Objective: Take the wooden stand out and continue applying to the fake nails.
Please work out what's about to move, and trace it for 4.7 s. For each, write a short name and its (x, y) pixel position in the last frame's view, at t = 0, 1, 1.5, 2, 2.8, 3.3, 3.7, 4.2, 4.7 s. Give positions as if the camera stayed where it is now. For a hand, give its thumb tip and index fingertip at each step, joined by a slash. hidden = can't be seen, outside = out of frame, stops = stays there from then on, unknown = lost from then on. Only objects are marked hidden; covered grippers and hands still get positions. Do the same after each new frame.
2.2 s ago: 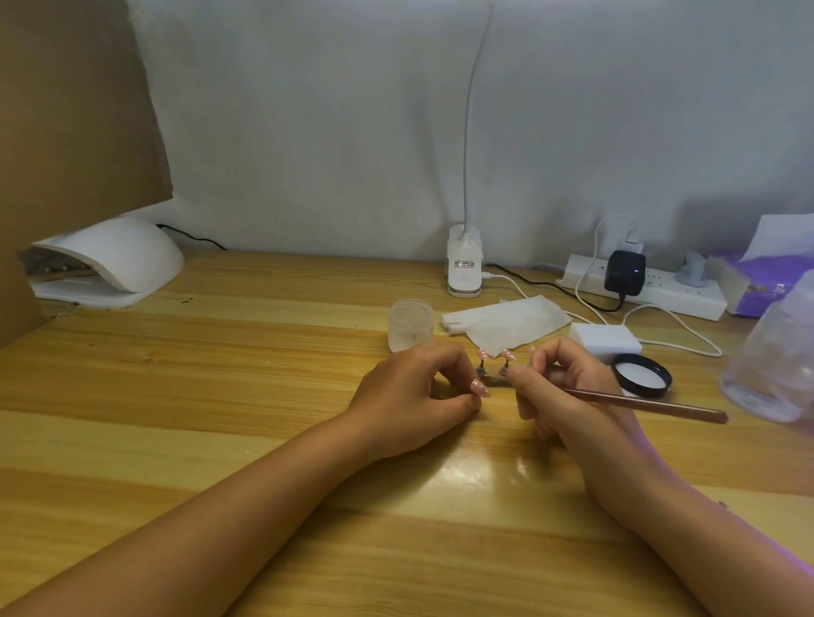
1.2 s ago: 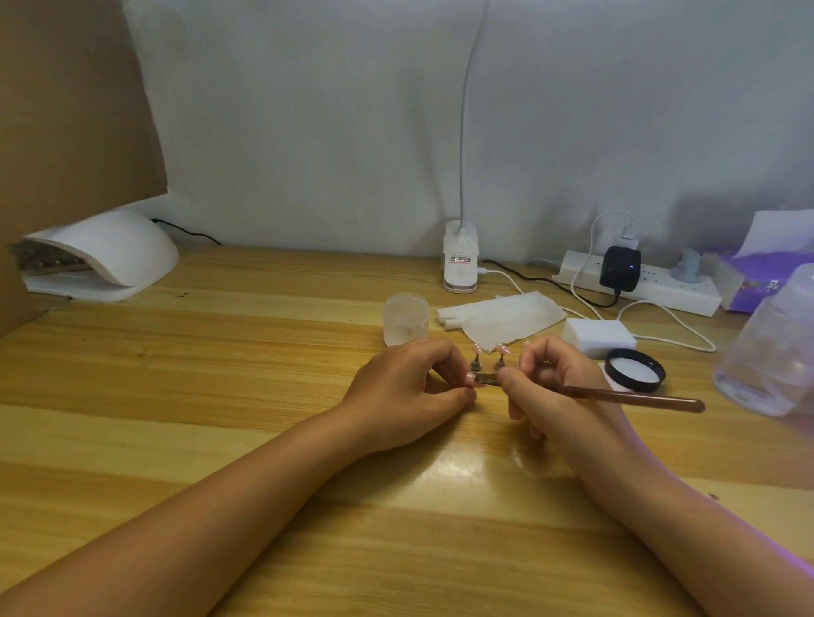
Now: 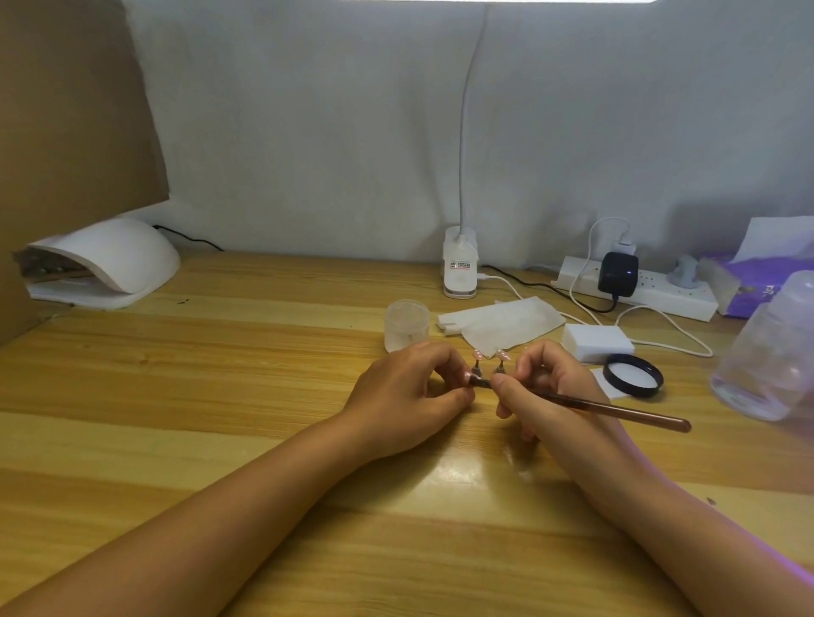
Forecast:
rose-gold nail brush: (581, 405) (607, 387) (592, 400) (595, 400) (591, 402) (605, 393) (591, 403) (602, 395) (594, 400)
right hand: (490, 376)/(507, 378) (518, 348)/(511, 363) (495, 365)/(509, 380) (497, 359)/(508, 378) (489, 373)/(508, 382) (510, 372)/(526, 380) (490, 372)/(507, 385) (503, 361)/(519, 377) (493, 381)/(508, 391)

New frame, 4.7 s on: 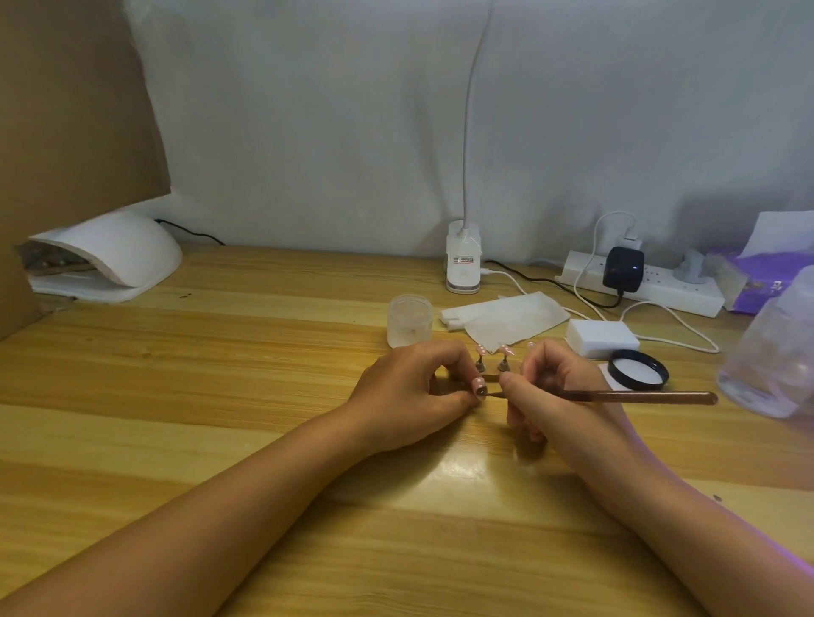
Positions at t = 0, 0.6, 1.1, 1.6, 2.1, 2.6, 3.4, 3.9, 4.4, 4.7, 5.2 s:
rose-gold nail brush: (599, 396) (607, 388) (605, 388) (606, 384) (606, 383) (599, 388) (593, 394) (611, 382) (617, 390) (619, 384) (602, 382)
pink fake nail on metal holder: (478, 387) (475, 386) (482, 392) (483, 395) (481, 384) (480, 385) (481, 381) (482, 382) (468, 364) (460, 353) (464, 351)
left hand: (482, 395)/(480, 389) (483, 392)/(479, 387) (484, 397)/(483, 388) (481, 400)/(488, 392) (486, 394)/(487, 385) (484, 395)/(488, 386) (482, 396)/(484, 382) (485, 393)/(489, 384) (468, 373)/(476, 367) (461, 358)/(463, 356) (470, 367)/(467, 352)
right hand: (497, 377)/(512, 386) (513, 348)/(524, 361) (509, 362)/(523, 379) (513, 375)/(530, 380) (512, 354)/(532, 370) (506, 364)/(526, 373) (498, 365)/(514, 369) (520, 361)/(533, 360) (530, 334)/(531, 347) (539, 329)/(531, 348) (530, 330)/(527, 337)

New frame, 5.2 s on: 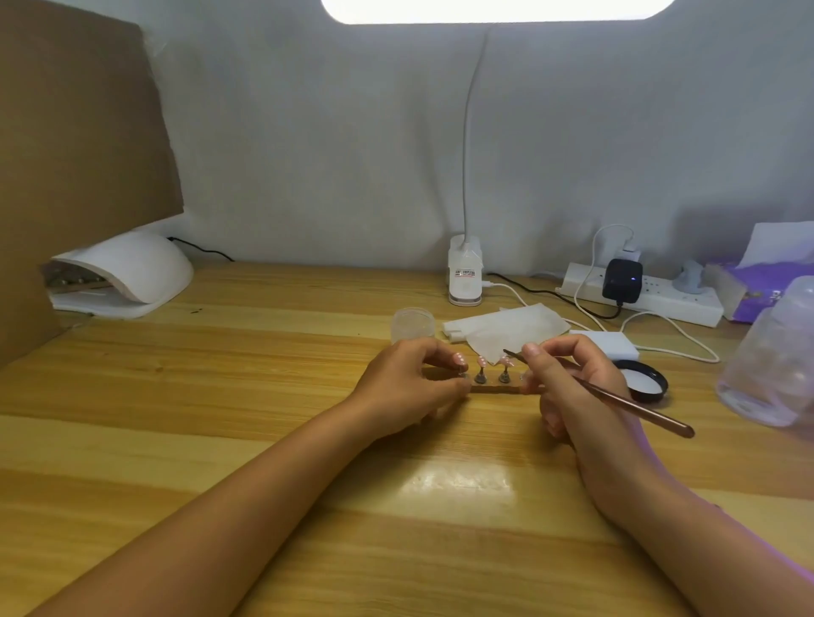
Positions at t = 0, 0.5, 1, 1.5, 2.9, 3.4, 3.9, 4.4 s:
rose-gold nail brush: (599, 392) (591, 385) (593, 386) (598, 379) (608, 398) (600, 401) (600, 403) (617, 396)
pink fake nail on metal holder: (481, 369) (481, 369) (480, 374) (500, 416) (485, 394) stops
left hand: (471, 378)/(468, 364) (480, 384)/(472, 363) (487, 382)/(484, 373) (494, 431)/(498, 418) (484, 405)/(485, 402) stops
right hand: (528, 342)/(526, 348) (537, 344)/(514, 338) (537, 348)/(515, 346) (545, 340)/(512, 335) (510, 369)/(523, 385) (503, 380)/(516, 393) (501, 384)/(514, 393) (520, 347)/(528, 371)

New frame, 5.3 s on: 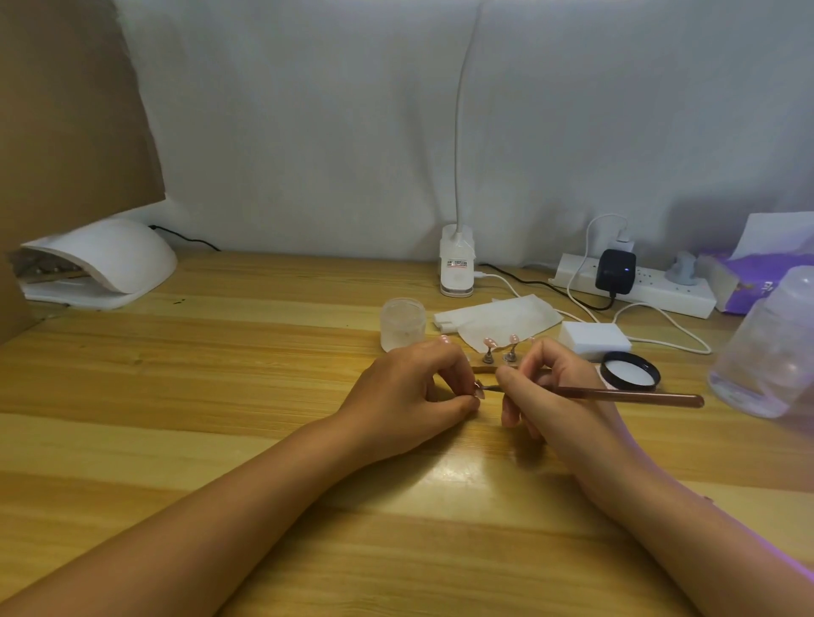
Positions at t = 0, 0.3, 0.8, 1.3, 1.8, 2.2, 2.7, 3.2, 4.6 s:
rose-gold nail brush: (591, 393) (594, 390) (591, 396) (602, 390) (590, 400) (609, 389) (606, 388) (596, 387) (592, 385)
right hand: (495, 369)/(508, 383) (499, 385)/(512, 389) (491, 370)/(506, 381) (500, 375)/(513, 381) (490, 381)/(502, 384) (505, 363)/(521, 373) (509, 351)/(522, 361) (507, 370)/(518, 381) (504, 369)/(517, 379)

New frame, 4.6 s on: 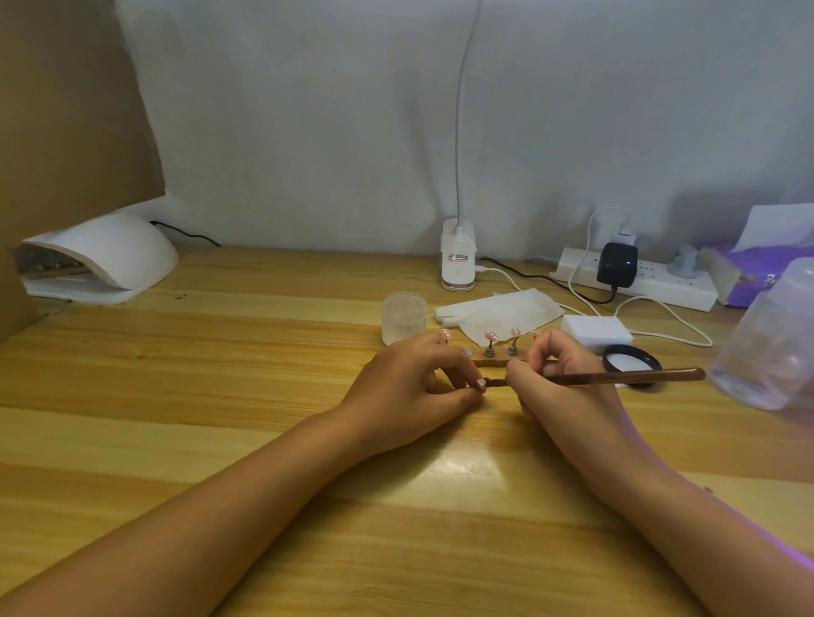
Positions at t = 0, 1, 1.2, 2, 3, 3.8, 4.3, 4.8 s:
rose-gold nail brush: (594, 378) (583, 332) (574, 341) (576, 340) (583, 337) (624, 340) (542, 385) (541, 387)
pink fake nail on metal holder: (481, 383) (476, 382) (479, 383) (481, 382) (484, 386) (480, 384) (486, 367) (487, 365)
left hand: (481, 393)/(482, 386) (481, 386)/(487, 384) (482, 393)/(484, 388) (481, 389)/(484, 386) (483, 389)/(490, 385) (482, 390)/(484, 379) (484, 381)/(460, 352) (481, 373)/(460, 340)
right hand: (505, 362)/(518, 372) (528, 323)/(522, 340) (516, 333)/(511, 347) (517, 332)/(515, 348) (523, 330)/(521, 346) (556, 313)/(540, 320) (480, 377)/(498, 343) (472, 379)/(499, 342)

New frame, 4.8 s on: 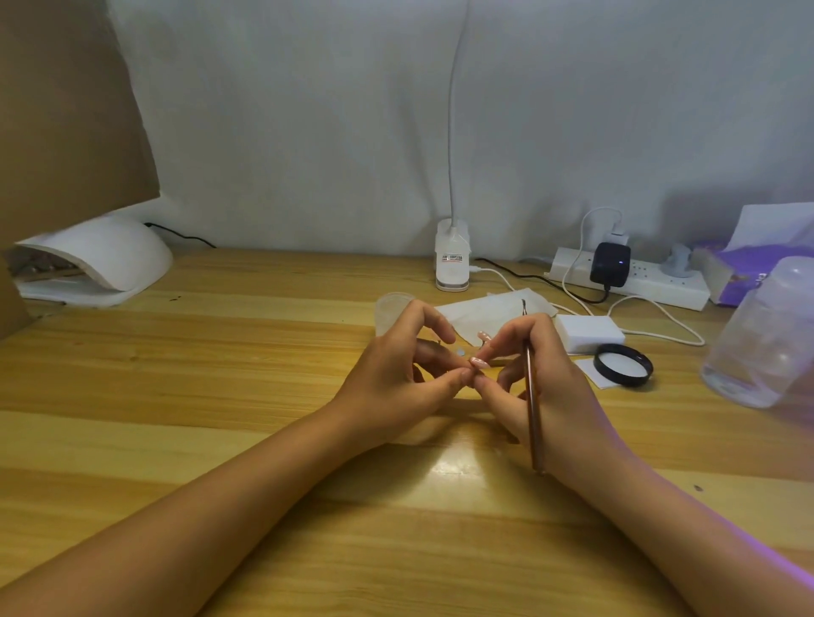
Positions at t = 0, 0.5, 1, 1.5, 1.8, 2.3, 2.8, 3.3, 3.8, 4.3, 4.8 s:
rose-gold nail brush: (532, 385) (525, 386) (543, 380) (533, 384) (518, 391) (513, 378) (561, 411) (533, 418) (546, 426) (539, 428) (549, 428)
wooden nail stand: (482, 361) (482, 361) (481, 360) (481, 369) (481, 384) (486, 381) (480, 380) (465, 383) (471, 382) stops
pink fake nail on metal holder: (434, 338) (434, 338) (434, 338) (441, 359) (459, 376) (450, 365) stops
pink fake nail on metal holder: (478, 364) (478, 372) (498, 357) (490, 362) (483, 372) (477, 367) (472, 366) stops
left hand: (473, 372)/(452, 340) (473, 376)/(454, 339) (447, 363)/(433, 333) (451, 373)/(448, 344) (467, 394)/(467, 364) (463, 388)/(458, 361) (459, 388)/(452, 356) (458, 387)/(451, 361) (460, 386)/(453, 367) stops
right hand: (464, 378)/(490, 341) (466, 375)/(493, 340) (484, 364)/(513, 333) (481, 368)/(505, 338) (484, 382)/(493, 351) (490, 398)/(494, 345) (503, 343)/(485, 321) (467, 388)/(473, 367) (473, 393)/(481, 375) (470, 393)/(477, 374) (475, 391)/(484, 377)

